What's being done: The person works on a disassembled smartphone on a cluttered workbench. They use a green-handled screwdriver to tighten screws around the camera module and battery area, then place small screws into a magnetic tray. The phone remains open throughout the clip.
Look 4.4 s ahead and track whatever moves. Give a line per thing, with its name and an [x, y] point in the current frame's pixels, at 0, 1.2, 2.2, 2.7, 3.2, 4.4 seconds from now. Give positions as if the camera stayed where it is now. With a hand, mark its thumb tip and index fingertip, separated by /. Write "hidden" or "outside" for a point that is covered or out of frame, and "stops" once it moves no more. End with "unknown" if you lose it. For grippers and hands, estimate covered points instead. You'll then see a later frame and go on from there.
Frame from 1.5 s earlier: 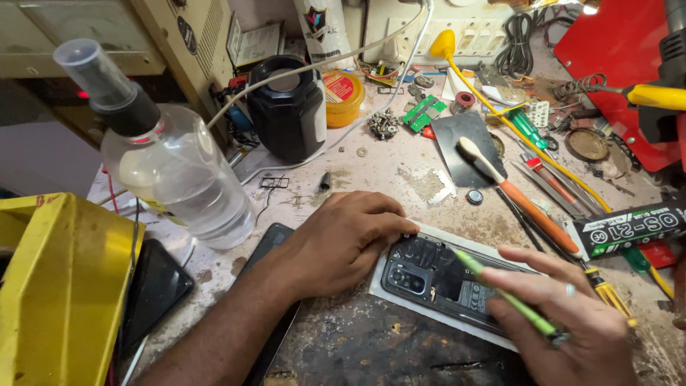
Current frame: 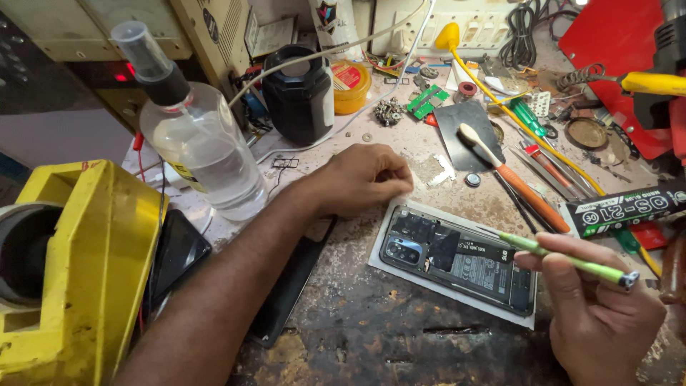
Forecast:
green-handled precision screwdriver: [557, 257] [531, 267] [520, 266] [521, 265] [521, 268] [485, 287]
left hand: [404, 192]/[402, 190] [392, 196]/[394, 188] [410, 202]/[397, 201] [392, 188]/[367, 201] outside outside/[221, 375]
right hand: [551, 257]/[548, 243] [510, 264]/[517, 242] [500, 262]/[499, 241] [502, 264]/[496, 238] [498, 263]/[497, 244] [464, 283]/[458, 270]

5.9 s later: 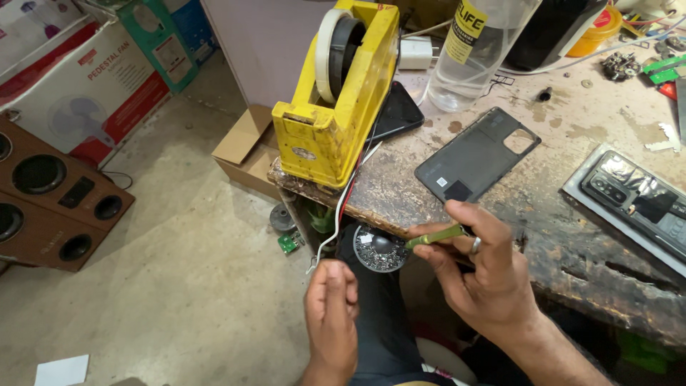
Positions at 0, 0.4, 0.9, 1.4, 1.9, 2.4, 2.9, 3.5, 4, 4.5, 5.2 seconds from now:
green-handled precision screwdriver: [435, 236] [438, 233] [451, 226] [451, 224] [476, 225] [441, 239] outside outside outside outside outside
left hand: [334, 267]/[351, 278] [360, 264]/[356, 250] [402, 255]/[389, 238] [387, 244]/[383, 239] [377, 236]/[380, 242] [394, 237]/[401, 246] [397, 264]/[388, 242] [458, 264]/[456, 258] [644, 203]/[622, 209] [631, 158]/[637, 155] [641, 166]/[651, 167]
right hand: [427, 248]/[458, 206] [428, 246]/[463, 201] [438, 243]/[482, 190] [439, 239]/[482, 189] [470, 240]/[510, 160] [414, 244]/[418, 231] [665, 166]/[660, 167] [649, 173]/[641, 169] [657, 173]/[642, 171] outside outside

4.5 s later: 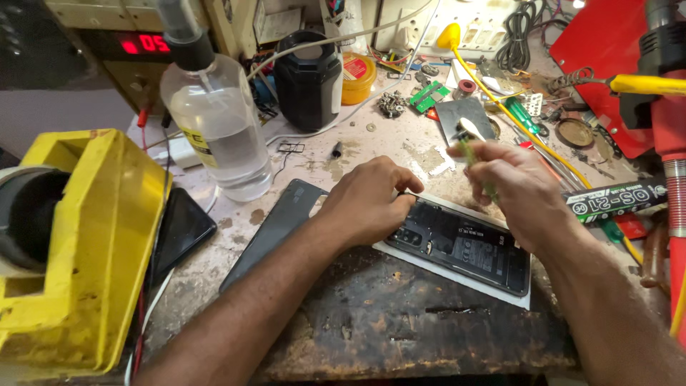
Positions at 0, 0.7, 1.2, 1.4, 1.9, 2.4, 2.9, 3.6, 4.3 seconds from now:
green-handled precision screwdriver: [475, 163] [469, 162] [466, 164] [460, 166] [462, 166] [455, 161] [458, 168] [445, 169] [257, 349]
left hand: [410, 201]/[418, 192] [419, 206]/[430, 200] [420, 208]/[429, 202] [419, 208]/[428, 199] [429, 214]/[425, 194] [418, 269]/[423, 144] [416, 269]/[424, 140] [418, 271]/[427, 164] outside
right hand: [463, 164]/[446, 148] [464, 167]/[509, 137] [461, 170]/[501, 139] [454, 176]/[492, 141] [447, 178]/[488, 136] [445, 179]/[487, 134] [447, 189]/[480, 141] [439, 195]/[470, 143] [258, 368]/[279, 311]

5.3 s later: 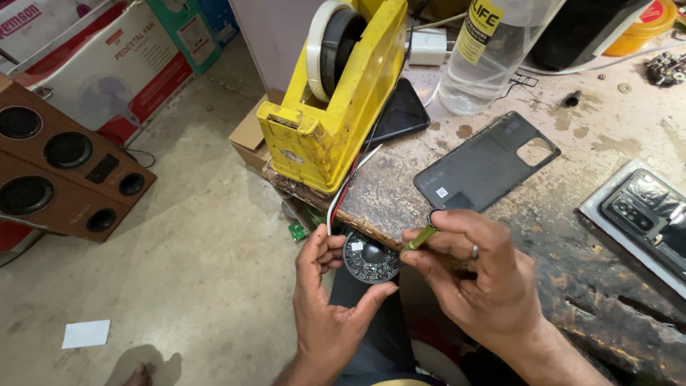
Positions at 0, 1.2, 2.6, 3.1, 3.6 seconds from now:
green-handled precision screwdriver: [419, 238] outside outside outside outside
left hand: [394, 286]/[320, 227] [412, 262]/[357, 226] outside outside outside
right hand: [413, 255]/[449, 216] outside outside outside outside

